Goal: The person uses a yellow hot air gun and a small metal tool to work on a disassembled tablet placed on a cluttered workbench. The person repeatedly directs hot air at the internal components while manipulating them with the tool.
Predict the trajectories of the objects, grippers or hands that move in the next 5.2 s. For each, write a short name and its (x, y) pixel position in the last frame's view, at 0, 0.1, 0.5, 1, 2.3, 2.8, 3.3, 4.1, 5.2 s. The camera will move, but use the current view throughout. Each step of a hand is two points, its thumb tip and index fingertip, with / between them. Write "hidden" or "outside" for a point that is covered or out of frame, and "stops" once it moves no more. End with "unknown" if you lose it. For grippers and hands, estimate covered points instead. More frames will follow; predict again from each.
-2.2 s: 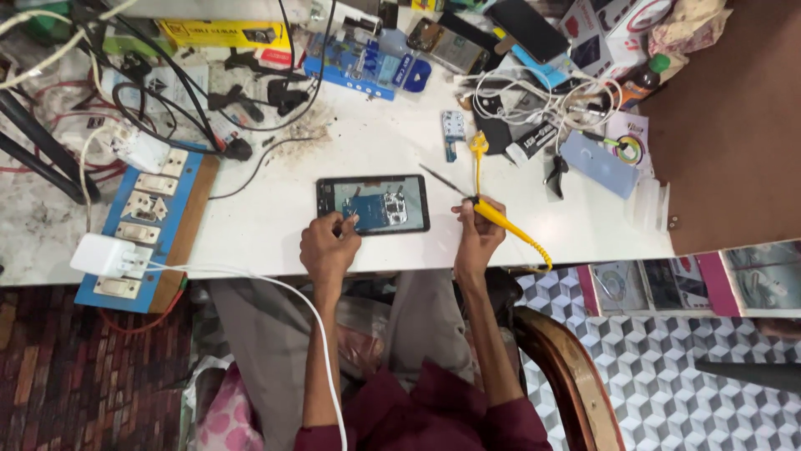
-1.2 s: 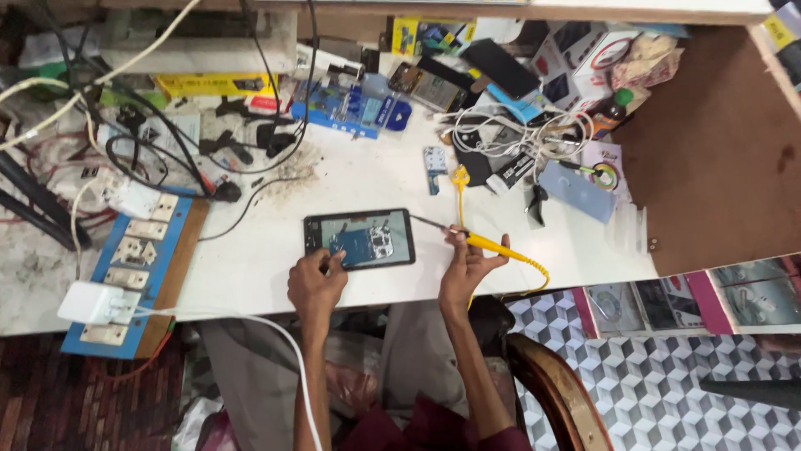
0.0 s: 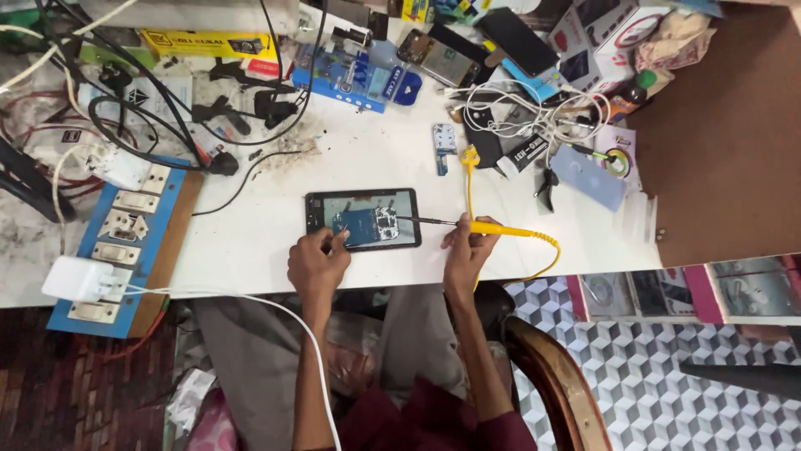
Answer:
right hand: (467, 218)/(476, 217) (463, 217)/(471, 219) (454, 216)/(464, 218) stops

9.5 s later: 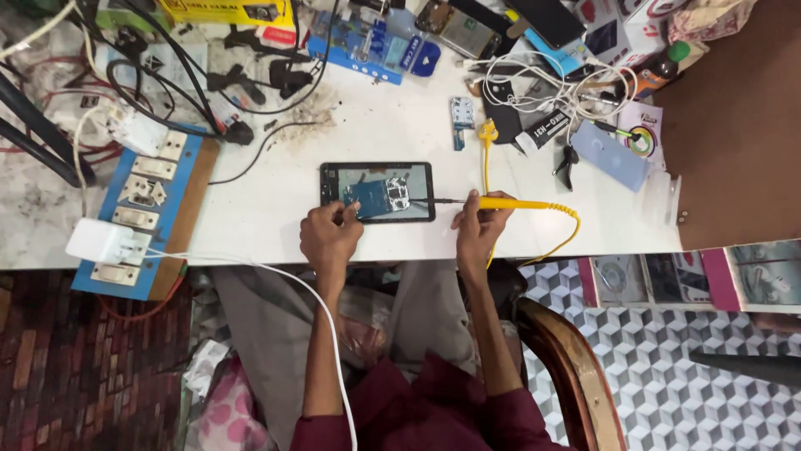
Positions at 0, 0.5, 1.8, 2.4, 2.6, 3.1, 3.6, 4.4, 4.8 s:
yellow soldering iron: (494, 203) (490, 202) (487, 200) (483, 199) (481, 197) (483, 197) (485, 199) (481, 199) (478, 199)
right hand: (474, 193)/(486, 194) (470, 192)/(481, 193) (464, 192)/(479, 191) (458, 191)/(475, 187) (456, 191)/(472, 187) (461, 190)/(476, 188) (464, 188)/(478, 187) (461, 190)/(474, 188) (458, 191)/(472, 191)

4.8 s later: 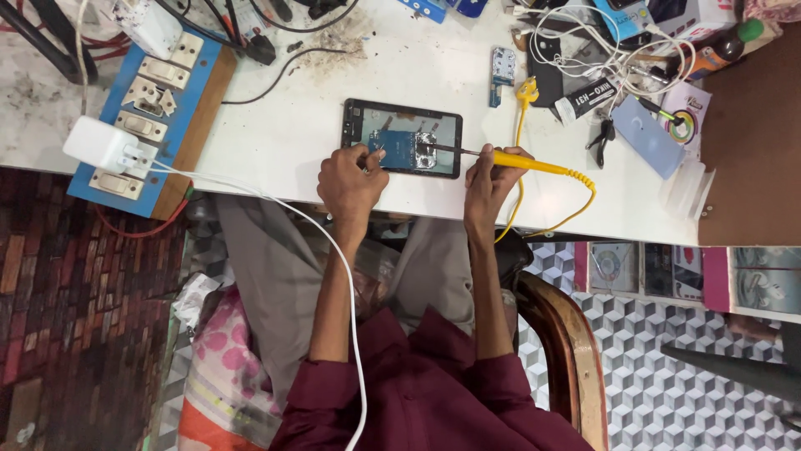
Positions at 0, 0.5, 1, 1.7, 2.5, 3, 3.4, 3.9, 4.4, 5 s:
yellow soldering iron: (508, 159) (511, 165) (511, 166) (512, 165) (519, 171) (521, 173) (518, 172) (525, 174) (521, 174) (520, 170)
right hand: (489, 147)/(504, 149) (489, 154)/(505, 153) (493, 154)/(507, 155) (491, 154)/(507, 155) (502, 156)/(514, 158) (503, 160)/(514, 162) (498, 161)/(513, 163) (509, 162)/(524, 163) (504, 160)/(516, 163) (504, 156)/(517, 158)

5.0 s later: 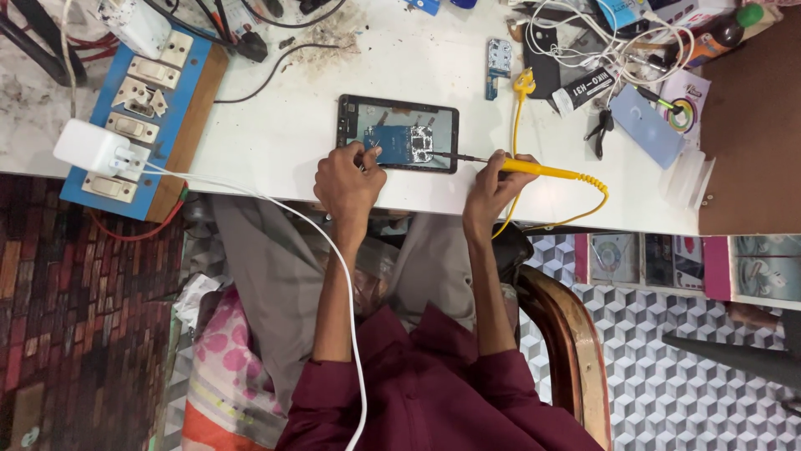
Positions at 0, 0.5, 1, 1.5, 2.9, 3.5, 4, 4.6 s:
yellow soldering iron: (518, 167) (518, 165) (518, 167) (520, 167) (536, 165) (538, 169) (532, 167) (536, 148)
blue circuit board: (399, 144) (399, 143) (398, 142) (400, 143) (410, 132) (409, 130) (403, 116) (401, 127)
left hand: (372, 152)/(370, 163) (372, 152)/(368, 164) (370, 152)/(368, 162) (372, 152)/(368, 165) (387, 140)/(377, 155) (380, 138)/(373, 154) (379, 125)/(375, 143) (375, 136)/(373, 158)
right hand: (501, 152)/(515, 154) (501, 152)/(513, 154) (501, 154)/(515, 154) (504, 154)/(516, 155) (522, 149)/(527, 151) (525, 154)/(523, 155) (519, 154)/(521, 155) (525, 133)/(521, 134)

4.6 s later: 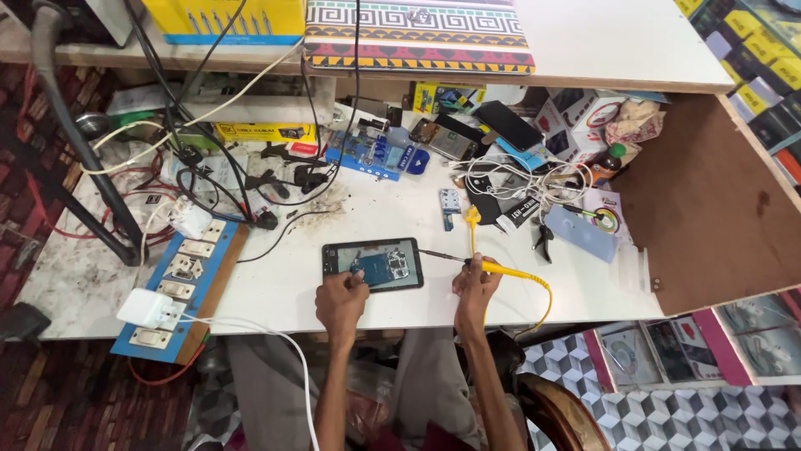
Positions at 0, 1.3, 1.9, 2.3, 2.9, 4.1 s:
yellow soldering iron: (492, 267) (482, 271) (485, 274) (485, 276) (483, 274) (493, 283)
right hand: (479, 257)/(478, 259) (463, 262)/(469, 264) (468, 263)/(475, 265) (468, 263)/(474, 266) (466, 264)/(472, 264) (477, 272)/(486, 275)

